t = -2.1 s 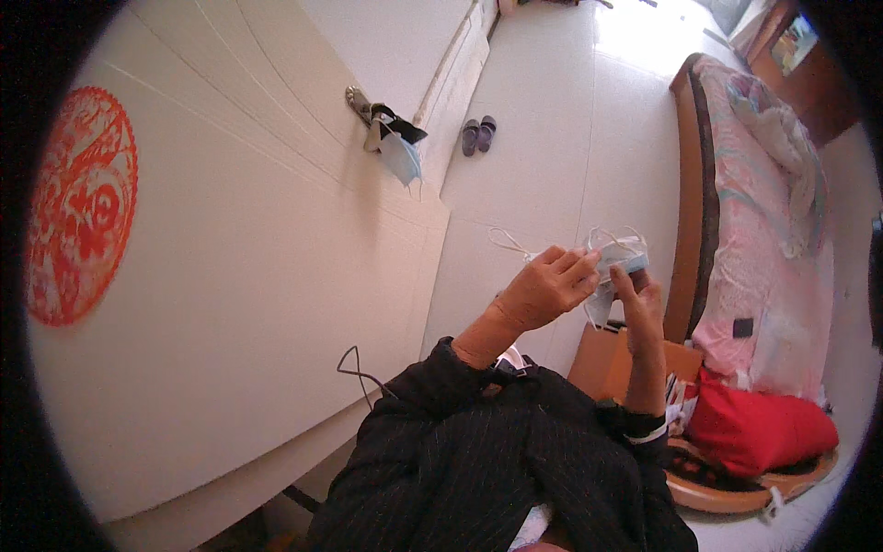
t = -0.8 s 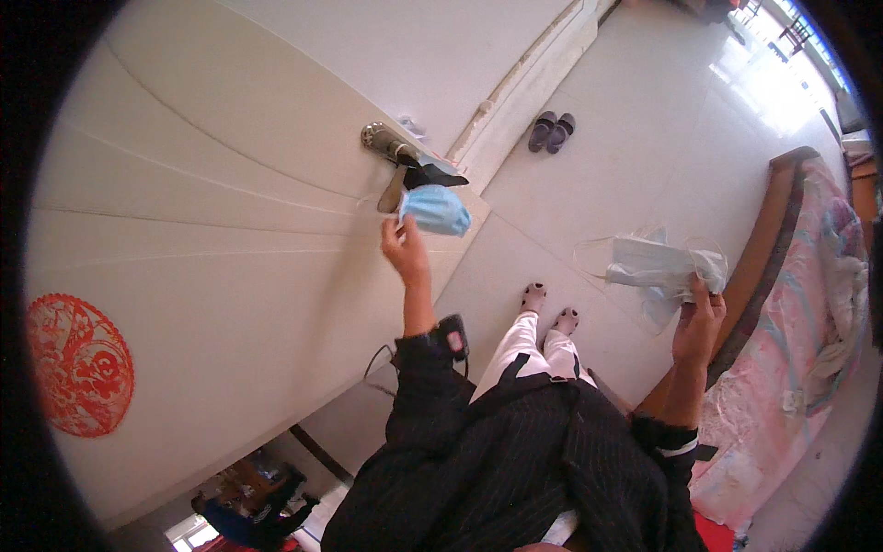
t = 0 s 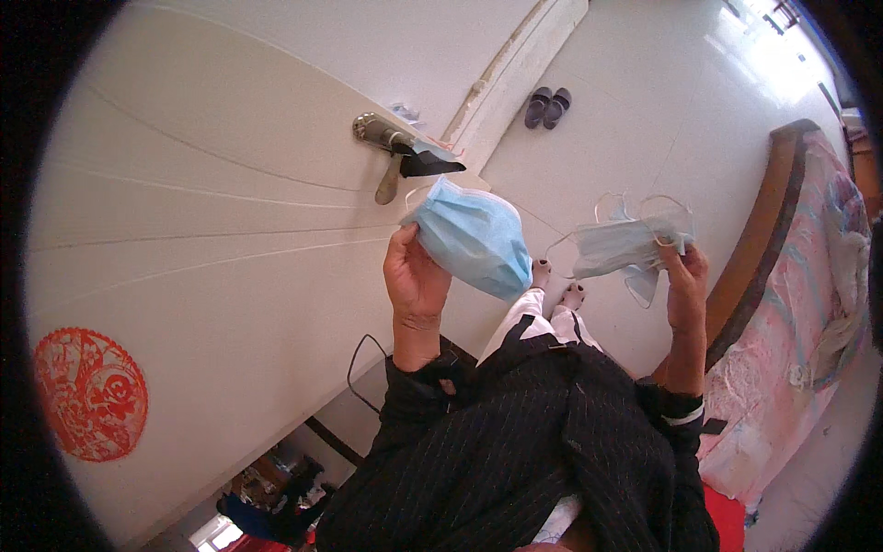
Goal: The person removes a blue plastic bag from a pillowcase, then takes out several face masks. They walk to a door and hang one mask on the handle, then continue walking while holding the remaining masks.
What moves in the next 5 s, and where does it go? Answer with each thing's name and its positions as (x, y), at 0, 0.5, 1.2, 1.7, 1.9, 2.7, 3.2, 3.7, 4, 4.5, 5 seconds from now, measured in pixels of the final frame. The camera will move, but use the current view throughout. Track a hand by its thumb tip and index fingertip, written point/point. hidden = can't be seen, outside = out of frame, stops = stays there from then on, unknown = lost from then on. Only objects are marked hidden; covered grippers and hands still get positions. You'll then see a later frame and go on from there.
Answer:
bunch of face masks: (632, 246) (598, 263) (593, 276) (625, 234) (643, 206) (769, 93) hidden hidden hidden hidden hidden
blue face mask: (472, 239) (537, 229) hidden hidden hidden hidden hidden hidden hidden hidden hidden
left hand: (405, 224)/(421, 202) (506, 222)/(518, 205) (581, 254)/(594, 246) (555, 214)/(552, 191) (627, 215)/(605, 144) (768, 107)/(761, 98) unknown
right hand: (663, 245)/(657, 234) (613, 262)/(617, 235) (606, 264)/(602, 248) (650, 235)/(649, 222) (665, 214)/(663, 200) (781, 91)/(772, 64) unknown

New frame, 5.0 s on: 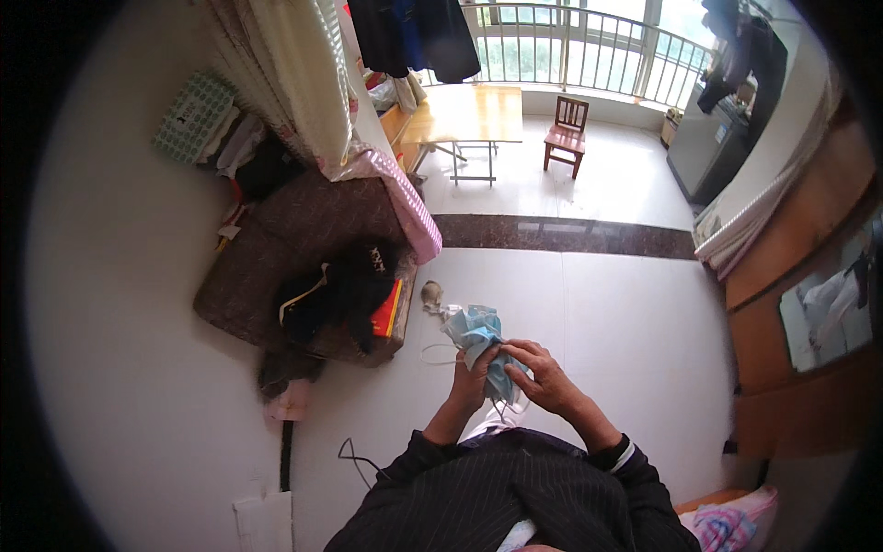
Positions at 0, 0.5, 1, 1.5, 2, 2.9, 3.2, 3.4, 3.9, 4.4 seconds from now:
bunch of face masks: (483, 345) (528, 209) (516, 149) (484, 110) (482, 90) (488, 67) (503, 61) (501, 60) (500, 56) (496, 52)
left hand: (494, 348)/(498, 340) (539, 211)/(540, 208) (529, 146)/(523, 146) (491, 102)/(487, 106) (485, 84)/(480, 90) (495, 64)/(488, 69) (507, 58)/(504, 64) (503, 58)/(498, 63) (504, 54)/(502, 58) (500, 49)/(497, 53)
right hand: (509, 371)/(503, 348) (553, 223)/(544, 209) (541, 161)/(529, 153) (522, 103)/(512, 96) (518, 75)/(512, 74) (513, 71)/(508, 73) (535, 59)/(531, 59) (552, 44)/(549, 44) (557, 44)/(554, 45) (541, 42)/(538, 43)

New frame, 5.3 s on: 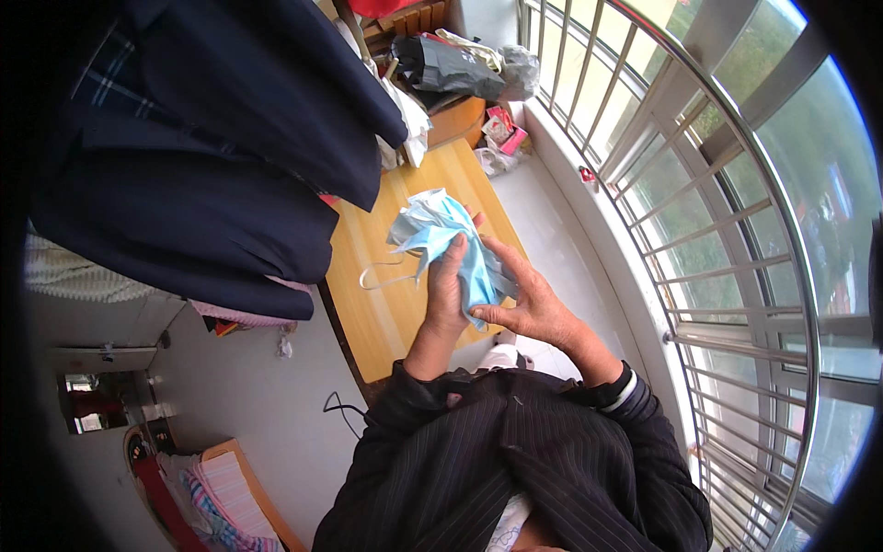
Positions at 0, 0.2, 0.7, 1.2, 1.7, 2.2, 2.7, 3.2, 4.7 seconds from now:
bunch of face masks: (450, 248) (455, 209) (489, 116) (443, 81) (408, 24) outside hidden outside hidden
red tote bag: (379, 6) (379, 6) (379, 6) (379, 6) (379, 6) (379, 6) outside outside outside
left hand: (457, 236)/(459, 210) (469, 203)/(469, 183) (515, 122)/(495, 106) (469, 94)/(439, 75) (423, 23)/(402, 30) outside unknown
right hand: (476, 315)/(485, 241) (485, 263)/(487, 211) (530, 133)/(512, 113) (482, 98)/(460, 80) (432, 46)/(412, 33) (436, 4)/outside outside outside outside

